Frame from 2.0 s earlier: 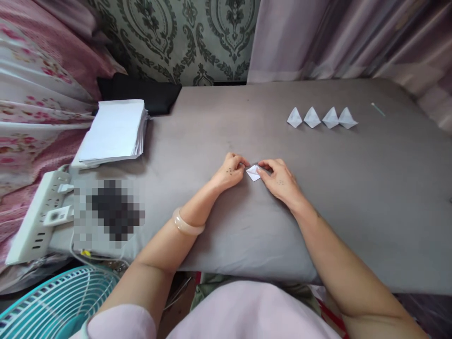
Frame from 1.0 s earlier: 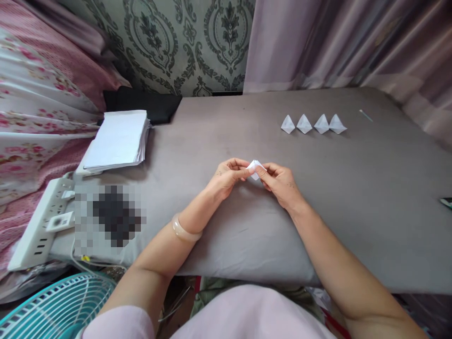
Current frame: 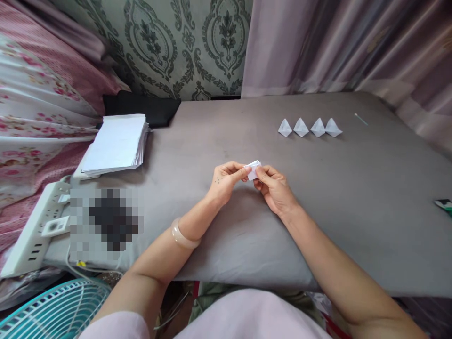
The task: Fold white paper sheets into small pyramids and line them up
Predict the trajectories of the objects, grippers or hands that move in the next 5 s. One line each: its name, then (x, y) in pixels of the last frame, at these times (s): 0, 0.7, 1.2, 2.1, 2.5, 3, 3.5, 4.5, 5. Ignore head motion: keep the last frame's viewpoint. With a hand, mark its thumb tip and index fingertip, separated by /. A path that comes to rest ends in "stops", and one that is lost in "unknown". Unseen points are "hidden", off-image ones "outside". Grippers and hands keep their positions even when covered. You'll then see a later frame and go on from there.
left hand: (253, 168)/(248, 173) (253, 171)/(248, 175) (256, 170)/(254, 171) (248, 172)/(249, 174) (246, 179)/(247, 181) (244, 178)/(246, 180) (242, 174)/(242, 176) (241, 174)/(240, 177) (242, 174)/(240, 173)
right hand: (256, 168)/(258, 177) (252, 172)/(259, 179) (257, 164)/(258, 166) (255, 172)/(253, 174) (252, 179)/(250, 179) (250, 181)/(249, 180) (252, 175)/(250, 178) (247, 176)/(254, 180) (247, 183)/(257, 178)

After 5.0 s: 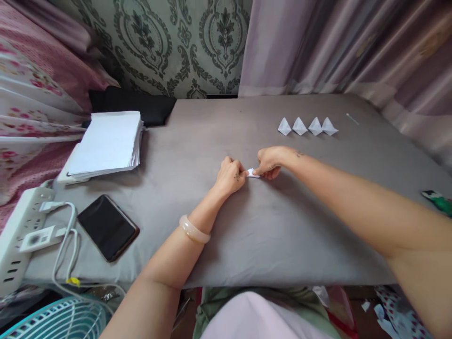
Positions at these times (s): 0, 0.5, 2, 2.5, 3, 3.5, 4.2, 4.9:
folded white paper pyramid: (252, 173) (250, 172) (250, 167) (250, 166) (251, 163) (257, 165) (245, 172) (248, 173)
left hand: (245, 173)/(243, 172) (249, 176)/(245, 175) (251, 170)/(246, 171) (250, 160)/(248, 167) (251, 164)/(246, 169) (260, 167)/(258, 166) (249, 175)/(252, 169) (248, 172)/(249, 171)
right hand: (251, 182)/(261, 177) (253, 175)/(257, 177) (256, 163)/(255, 174) (255, 162)/(257, 172) (255, 162)/(257, 173) (258, 167)/(260, 174) (251, 172)/(247, 172) (251, 170)/(247, 172)

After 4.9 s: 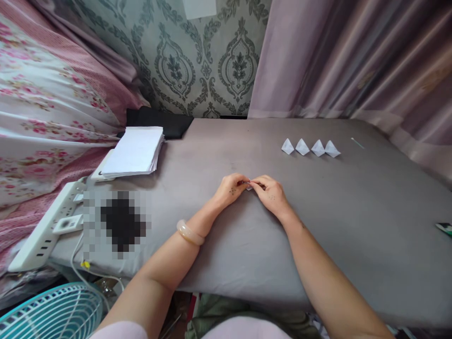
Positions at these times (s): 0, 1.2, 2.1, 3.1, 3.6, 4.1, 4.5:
left hand: (249, 185)/(251, 184) (236, 184)/(244, 184) (242, 185)/(243, 185) (244, 174)/(245, 174) (245, 174)/(246, 177) (248, 178)/(249, 180) (251, 180)/(253, 177)
right hand: (252, 183)/(248, 185) (262, 185)/(254, 184) (255, 187)/(256, 193) (250, 187)/(248, 185) (245, 189)/(240, 186) (250, 183)/(250, 181) (253, 182)/(250, 185)

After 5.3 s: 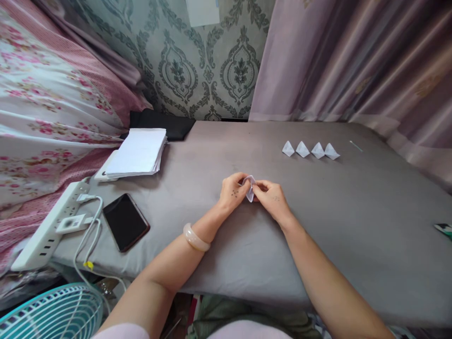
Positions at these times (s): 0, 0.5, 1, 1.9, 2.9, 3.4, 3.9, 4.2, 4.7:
folded white paper pyramid: (250, 189) (251, 186) (254, 188) (242, 184) (273, 152) (276, 147) stops
left hand: (248, 182)/(252, 183) (245, 183)/(252, 179) (246, 187)/(253, 182) (241, 177)/(242, 183) (241, 168)/(242, 176) (242, 171)/(244, 179) (242, 175)/(243, 180) (239, 178)/(238, 182) (156, 170)/(160, 163)
right hand: (251, 185)/(248, 188) (256, 187)/(252, 189) (257, 189)/(252, 190) (248, 195)/(246, 194) (274, 162)/(270, 160) (279, 154)/(275, 152) (256, 187)/(253, 181) (246, 199)/(241, 197) (245, 198)/(240, 196)

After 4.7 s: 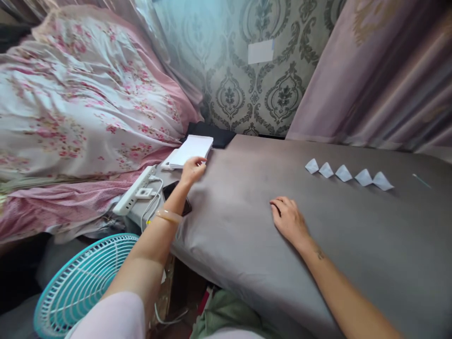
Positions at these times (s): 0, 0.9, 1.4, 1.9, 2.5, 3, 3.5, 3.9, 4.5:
white paper sheet: (191, 150) (193, 150) (194, 151) (195, 151) (260, 157) (264, 192) (277, 197) stops
left hand: (205, 167)/(207, 163) (198, 169)/(197, 160) (197, 169)/(196, 161) (192, 165)/(197, 162) (239, 160)/(240, 157) (254, 202)/(249, 188) (241, 203)/(236, 193) (262, 198)/(257, 188) (258, 199)/(257, 190)
right hand: (274, 207)/(269, 204) (274, 207)/(269, 204) (274, 207)/(269, 204) (274, 206)/(270, 203) (277, 200)/(277, 195) (288, 208)/(284, 193) (291, 209)/(283, 205) (294, 206)/(298, 216) (296, 208)/(300, 213)

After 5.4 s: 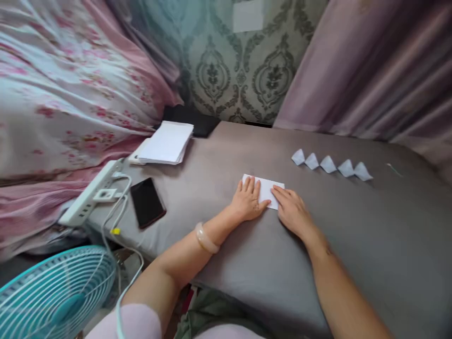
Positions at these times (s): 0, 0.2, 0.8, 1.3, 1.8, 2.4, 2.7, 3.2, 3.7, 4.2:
right hand: (281, 203)/(269, 190) (289, 200)/(277, 187) (290, 189)/(283, 181) (279, 187)/(279, 183) (278, 188)/(282, 186) (278, 186)/(276, 184) (277, 185)/(277, 181) (276, 186)/(274, 183) (278, 188)/(277, 190) (284, 186)/(282, 187)

